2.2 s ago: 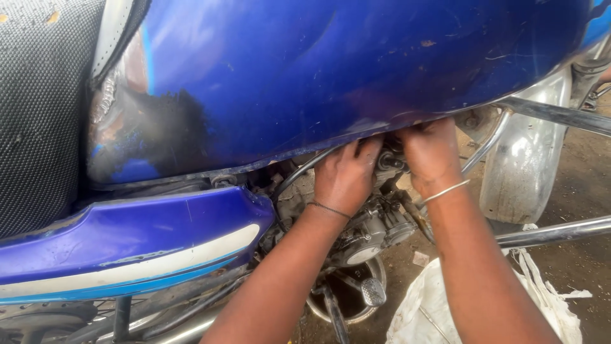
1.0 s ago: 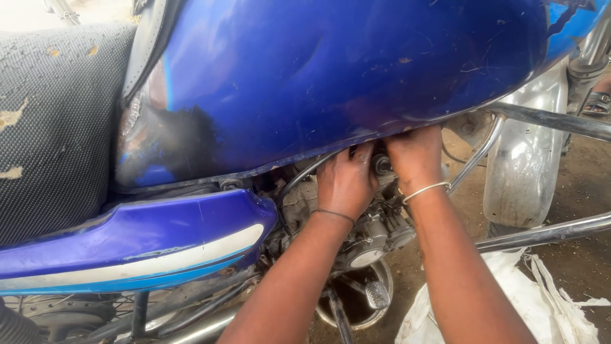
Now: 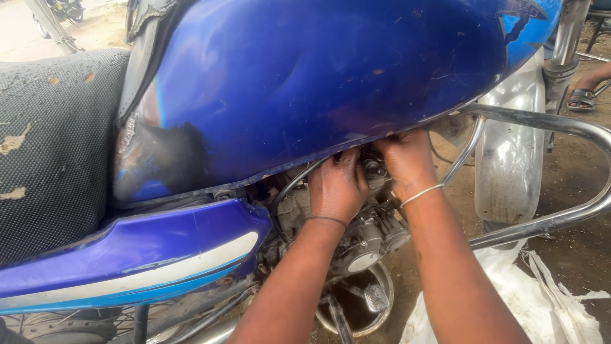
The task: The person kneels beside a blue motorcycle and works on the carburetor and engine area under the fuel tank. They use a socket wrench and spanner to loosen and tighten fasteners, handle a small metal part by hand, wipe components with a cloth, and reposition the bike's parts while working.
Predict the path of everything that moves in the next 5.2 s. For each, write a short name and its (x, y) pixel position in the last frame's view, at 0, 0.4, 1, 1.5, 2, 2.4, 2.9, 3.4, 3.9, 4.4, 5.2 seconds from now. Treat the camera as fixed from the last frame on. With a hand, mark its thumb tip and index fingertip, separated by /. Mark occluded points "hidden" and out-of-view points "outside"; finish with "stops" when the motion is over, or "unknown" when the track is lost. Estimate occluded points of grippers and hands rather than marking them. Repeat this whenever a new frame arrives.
left hand: (356, 165)/(358, 145) (357, 164)/(358, 141) (352, 169)/(355, 145) (347, 173)/(353, 138) (354, 163)/(356, 143) (354, 159)/(356, 145) (363, 152)/(362, 147) (366, 153)/(360, 143) (353, 162)/(359, 141) (355, 149)/(345, 142) (355, 150)/(341, 142)
right hand: (368, 137)/(369, 119) (363, 123)/(374, 105) (374, 124)/(379, 106) (377, 134)/(373, 123) (363, 133)/(362, 121) (362, 120)/(369, 111) (368, 136)/(364, 123) (374, 147)/(361, 137) (367, 134)/(370, 128) (368, 131)/(364, 124) (365, 130)/(370, 116)

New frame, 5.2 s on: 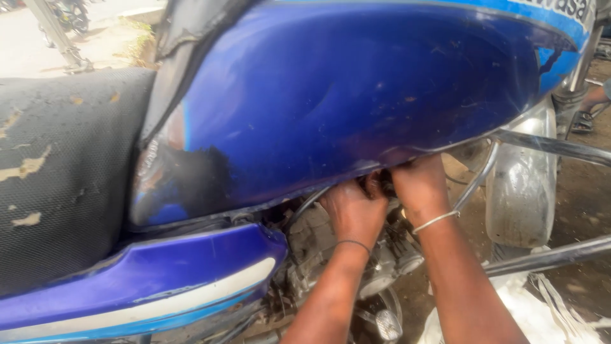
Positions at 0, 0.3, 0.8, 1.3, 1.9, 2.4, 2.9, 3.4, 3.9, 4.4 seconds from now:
right hand: (385, 153)/(390, 139) (385, 150)/(388, 146) (383, 155)/(390, 148) (386, 158)/(387, 155) (384, 154)/(388, 149) stops

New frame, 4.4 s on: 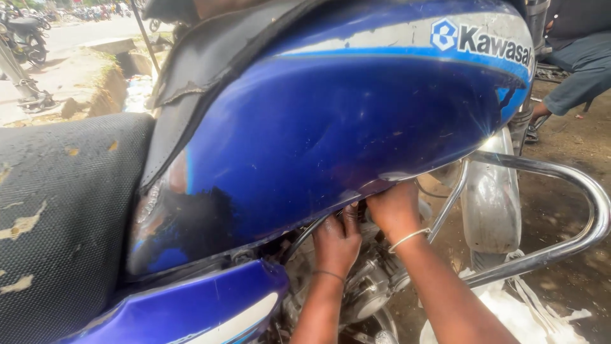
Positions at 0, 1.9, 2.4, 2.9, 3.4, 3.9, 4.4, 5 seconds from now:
silver ring spanner: hidden outside outside (573, 329) (469, 190) (450, 177) (461, 224) (459, 201)
left hand: (353, 202)/(346, 195) (366, 216)/(368, 184) (376, 214)/(348, 177) (385, 220)/(367, 178) (391, 221)/(375, 188) (396, 226)/(373, 182) (402, 216)/(380, 186) (379, 193)/(369, 192)
right hand: (365, 180)/(370, 174) outside unknown

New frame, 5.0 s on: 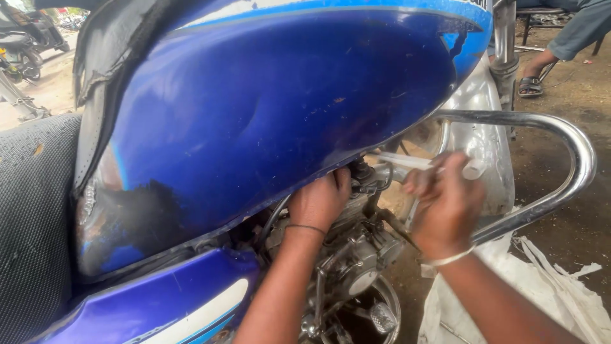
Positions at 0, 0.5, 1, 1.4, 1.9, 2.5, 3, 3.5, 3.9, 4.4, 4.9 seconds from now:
silver ring spanner: (415, 162) (411, 156) (369, 178) (414, 186) (401, 174) (328, 202) (384, 205) (403, 158) (396, 177) (354, 202) (337, 213)
left hand: (343, 165)/(335, 165) (348, 167)/(334, 164) (337, 164)/(330, 167) (349, 170)/(338, 167) (341, 166)/(331, 167) (331, 170)/(327, 174) (344, 168)/(334, 170) (343, 170)/(333, 166) (339, 166)/(331, 163) (341, 167)/(332, 168) (342, 173)/(335, 168)
right hand: (446, 160)/(427, 182) (443, 147)/(430, 160) (384, 195)/(378, 205) (417, 181)/(409, 193) (426, 176)/(407, 193) (305, 245)/(318, 247) (383, 203)/(378, 210) (453, 143)/(441, 161) (416, 177)/(404, 191) (354, 229)/(355, 233) (355, 235)/(350, 234)

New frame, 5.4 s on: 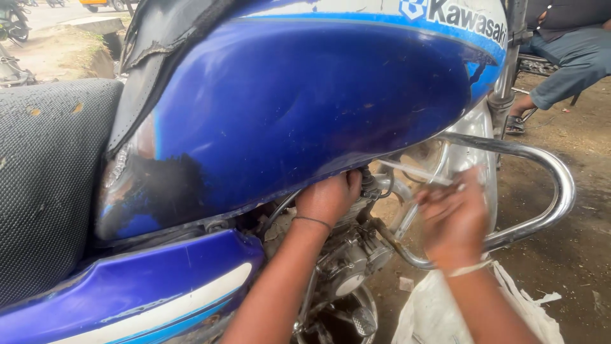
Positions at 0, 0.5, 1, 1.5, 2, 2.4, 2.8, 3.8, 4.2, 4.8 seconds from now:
silver ring spanner: (415, 171) (423, 166) (405, 194) (344, 207) (408, 186) (414, 160) (366, 203) (420, 166) (430, 168) (424, 158)
right hand: (455, 174)/(433, 188) (473, 147)/(461, 177) (422, 201)/(409, 217) (331, 246)/(337, 249) (424, 181)/(415, 193) (465, 147)/(448, 163) (368, 236)/(362, 239) (452, 167)/(441, 185) (451, 158)/(437, 169) (471, 136)/(450, 156)

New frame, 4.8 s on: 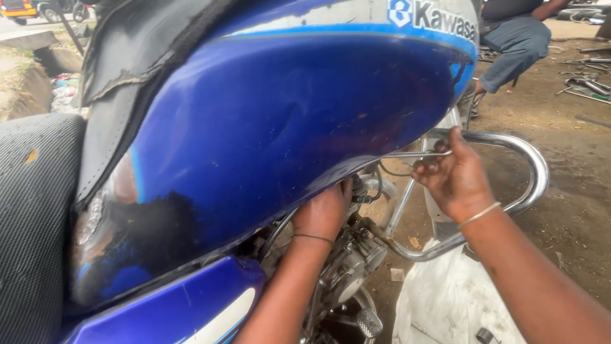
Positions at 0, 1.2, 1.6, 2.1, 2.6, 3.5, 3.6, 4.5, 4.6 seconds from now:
silver ring spanner: (415, 155) (422, 187) (387, 219) (417, 152) (424, 169) (387, 216) (372, 209) (422, 177) (420, 154)
right hand: (460, 129)/(441, 151) (446, 191)/(436, 203) (398, 223)/(393, 234) (456, 130)/(437, 146) (470, 162)/(450, 177) (400, 230)/(392, 233) (372, 245)/(368, 243) (445, 175)/(431, 192) (460, 136)/(443, 153)

